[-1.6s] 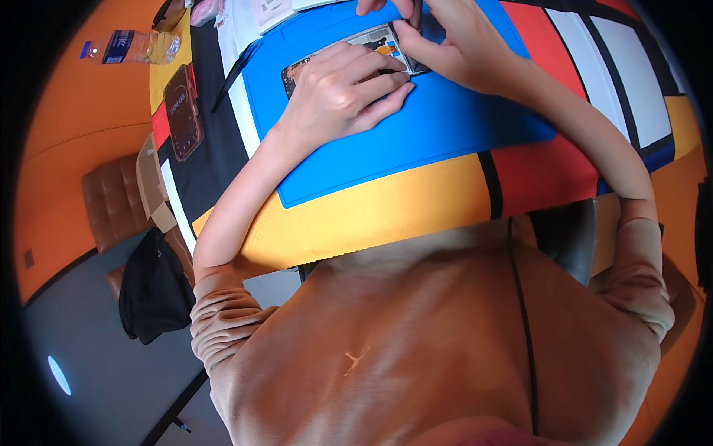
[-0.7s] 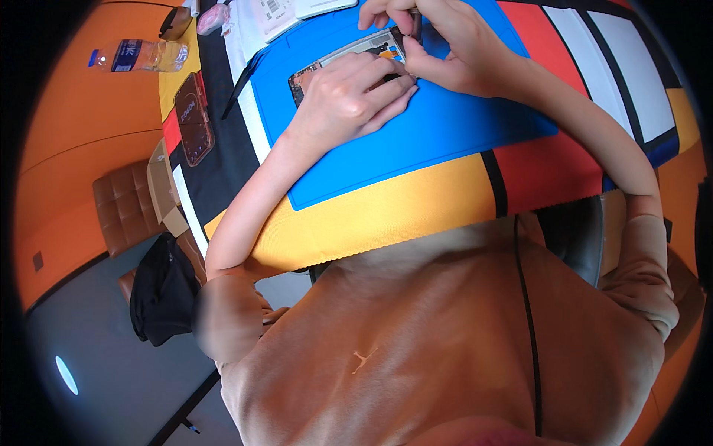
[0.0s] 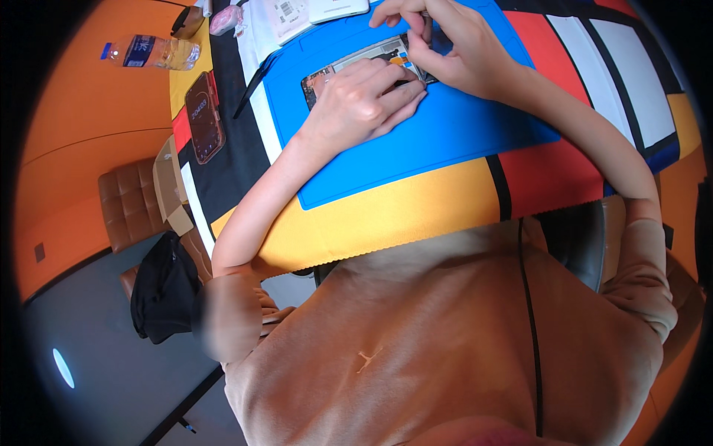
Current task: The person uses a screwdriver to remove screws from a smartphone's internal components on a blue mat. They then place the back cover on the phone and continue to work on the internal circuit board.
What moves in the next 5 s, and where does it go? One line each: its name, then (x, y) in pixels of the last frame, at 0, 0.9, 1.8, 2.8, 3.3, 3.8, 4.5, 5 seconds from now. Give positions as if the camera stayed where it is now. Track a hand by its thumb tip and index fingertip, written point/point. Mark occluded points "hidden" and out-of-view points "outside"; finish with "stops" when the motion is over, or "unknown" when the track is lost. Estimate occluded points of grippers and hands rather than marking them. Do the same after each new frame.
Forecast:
silver precision screwdriver: (428, 28) (432, 13) outside (424, 9) (425, 12) (425, 11) (423, 13) (426, 7)
opened black smartphone body: (368, 65) (370, 64) (372, 66) (378, 74) stops
left hand: (419, 99)/(419, 90) (414, 95)/(416, 88) (414, 94)/(418, 86) (391, 52)/(389, 45) (366, 45)/(380, 37) (392, 57)/(387, 50) (390, 58)/(387, 53) (386, 57)/(389, 40)
right hand: (412, 47)/(401, 32) (410, 23)/(409, 10) outside outside (423, 0)/outside outside (422, 1)/outside outside

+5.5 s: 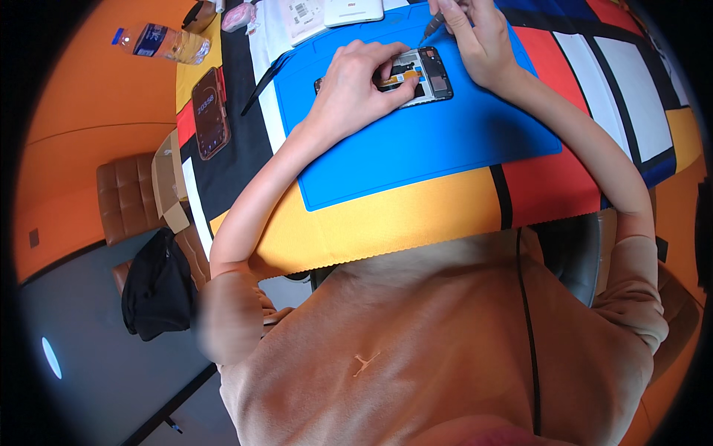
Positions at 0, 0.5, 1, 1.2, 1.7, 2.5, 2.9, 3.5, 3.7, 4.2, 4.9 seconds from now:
silver precision screwdriver: (438, 20) (440, 26) (430, 30) (428, 31) (426, 18) (429, 9) (439, 11) (434, 15) (437, 5) outside outside
opened black smartphone body: (388, 80) (390, 84) (390, 85) (390, 84) (387, 87) (383, 91) (385, 91) (394, 87) (399, 86) (384, 96) (384, 96)
pink phone battery with yellow edges: hidden hidden hidden hidden hidden hidden outside outside outside outside (381, 15)
left hand: (411, 82)/(409, 52) (413, 81)/(416, 59) (411, 80)/(416, 58) (411, 79)/(415, 57) (412, 80)/(414, 57) (416, 76)/(420, 51) (420, 75)/(420, 55) (411, 79)/(415, 55) (407, 76)/(411, 55) outside (388, 42)/(364, 1)
right hand: (440, 2)/outside (440, 4)/outside (429, 11)/outside (423, 20)/(411, 8) (415, 18)/outside (410, 15)/outside (425, 15)/outside (413, 15)/outside (413, 3)/outside outside outside

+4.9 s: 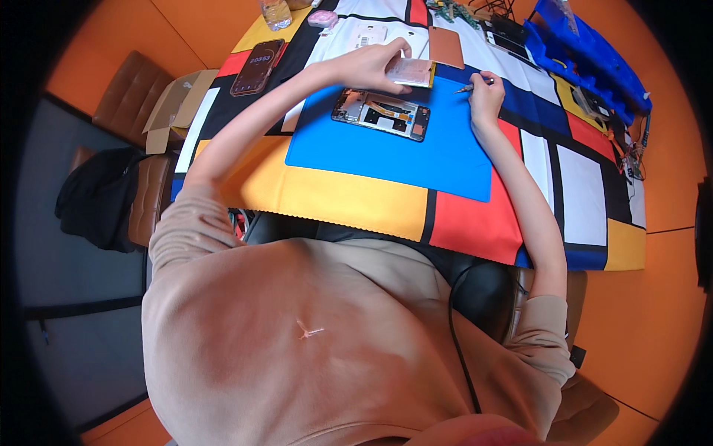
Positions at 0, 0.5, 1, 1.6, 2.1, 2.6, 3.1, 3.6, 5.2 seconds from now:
silver precision screwdriver: (475, 85) (483, 90) (486, 90) (474, 91) (469, 90) (470, 89) (469, 91) (468, 90) (486, 95)
pink phone battery with yellow edges: (410, 72) (398, 116) (396, 115) (388, 115) (388, 115) (388, 115) (388, 115) (388, 115) hidden
rose-gold Vivo back cover: (446, 47) (446, 47) (446, 47) (446, 47) (446, 47) (446, 47) (452, 53) (465, 54) (383, 113)
white Mi phone cover: (410, 39) (410, 39) (410, 39) (410, 39) (399, 51) (405, 46) (413, 57) (413, 57) hidden
left hand: (403, 93)/(406, 59) (396, 149)/(397, 98) (392, 129)/(384, 97) (390, 39)/(382, 22) (399, 35)/(379, 45) (402, 26)/(388, 40) (468, 46)/(453, 39) (467, 46)/(453, 40) (371, 134)/(379, 87)
right hand: (469, 74)/(477, 73) (479, 76)/(482, 74) (482, 76)/(483, 75) (471, 75)/(473, 74) (467, 76)/(470, 75) (468, 76)/(470, 76) (466, 76)/(469, 76) (468, 75)/(471, 75) (490, 75)/(486, 85)

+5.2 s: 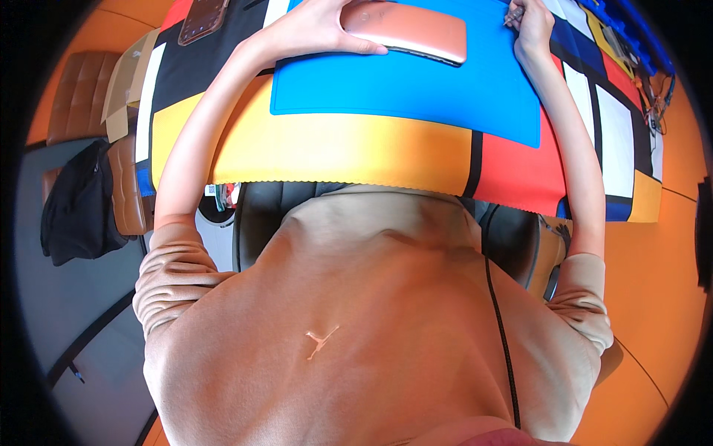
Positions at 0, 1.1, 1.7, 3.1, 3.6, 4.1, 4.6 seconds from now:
silver precision screwdriver: (515, 13) (464, 54) (454, 59) (508, 41) (507, 41) (490, 49) (490, 49)
left hand: (384, 57)/outside (368, 8)/outside (366, 10)/outside (374, 14)/(350, 5) (384, 16)/(371, 15) (379, 44)/(330, 16) (380, 45)/(327, 15)
right hand: outside/(516, 3) (438, 21)/(441, 22) (428, 31)/(436, 42) (479, 16)/(483, 27) (474, 12)/(473, 12) (473, 3)/(478, 9) (424, 64)/(458, 69)

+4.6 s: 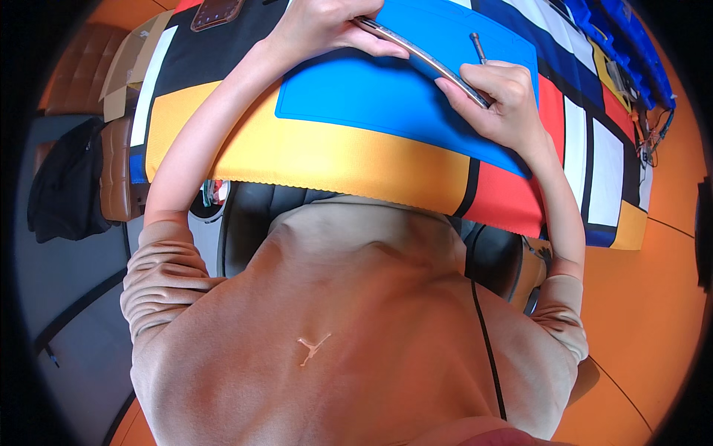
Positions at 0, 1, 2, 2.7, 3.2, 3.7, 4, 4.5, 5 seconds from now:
opened black smartphone body: (426, 58) (430, 36) (430, 20) hidden hidden hidden hidden hidden hidden
rose-gold Vivo back cover: (427, 55) (432, 36) (432, 10) hidden hidden hidden (497, 15) (494, 3) (503, 2)
left hand: (395, 60)/(348, 23) (398, 11)/(389, 5) outside outside outside outside outside outside outside
right hand: (436, 85)/(467, 94) (480, 37)/(490, 61) (496, 26)/(513, 72) (528, 13)/(526, 26) (504, 27)/(489, 23) (505, 26)/(490, 22) (505, 23)/(490, 21) (503, 20)/(482, 18) (499, 19)/(479, 19)

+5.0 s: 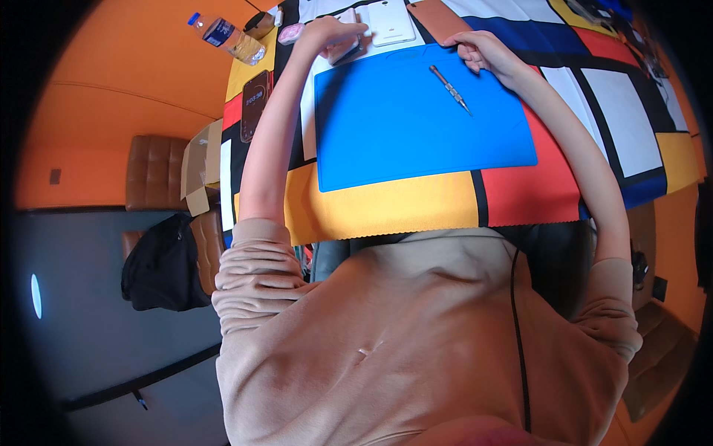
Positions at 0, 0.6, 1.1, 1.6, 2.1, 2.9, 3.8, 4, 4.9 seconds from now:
pale pink back cover with label: (344, 42) (341, 40) (327, 35) (314, 39) stops
left hand: (366, 31)/(342, 43) (366, 34)/(339, 41) (343, 23)/(328, 32) (386, 28)/(374, 30) (368, 25)/(365, 14) (377, 12)/(379, 10) (362, 9)/(367, 14) (362, 10)/(367, 15) (368, 20)/(371, 14)

